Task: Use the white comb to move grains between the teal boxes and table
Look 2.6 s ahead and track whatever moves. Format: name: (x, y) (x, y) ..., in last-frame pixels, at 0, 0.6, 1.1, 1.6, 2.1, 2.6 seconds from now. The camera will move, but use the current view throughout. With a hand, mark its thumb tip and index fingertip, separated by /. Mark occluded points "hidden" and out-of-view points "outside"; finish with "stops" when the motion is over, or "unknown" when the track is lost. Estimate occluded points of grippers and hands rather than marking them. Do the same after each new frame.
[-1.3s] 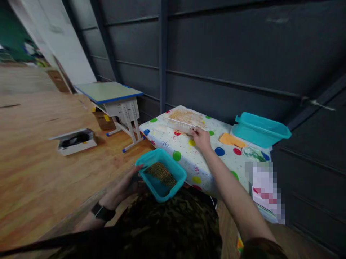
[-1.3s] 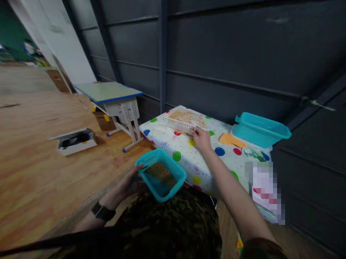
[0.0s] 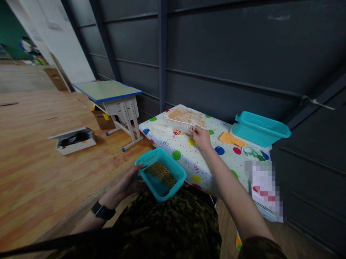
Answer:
white slotted plastic comb: (180, 125) (181, 126) (188, 125) (188, 124) (188, 125) (186, 126)
right hand: (191, 130)/(192, 135) (192, 130)/(194, 134) (197, 129)/(199, 132) (197, 129)/(198, 131) (198, 129)/(198, 132) (194, 130)/(196, 133)

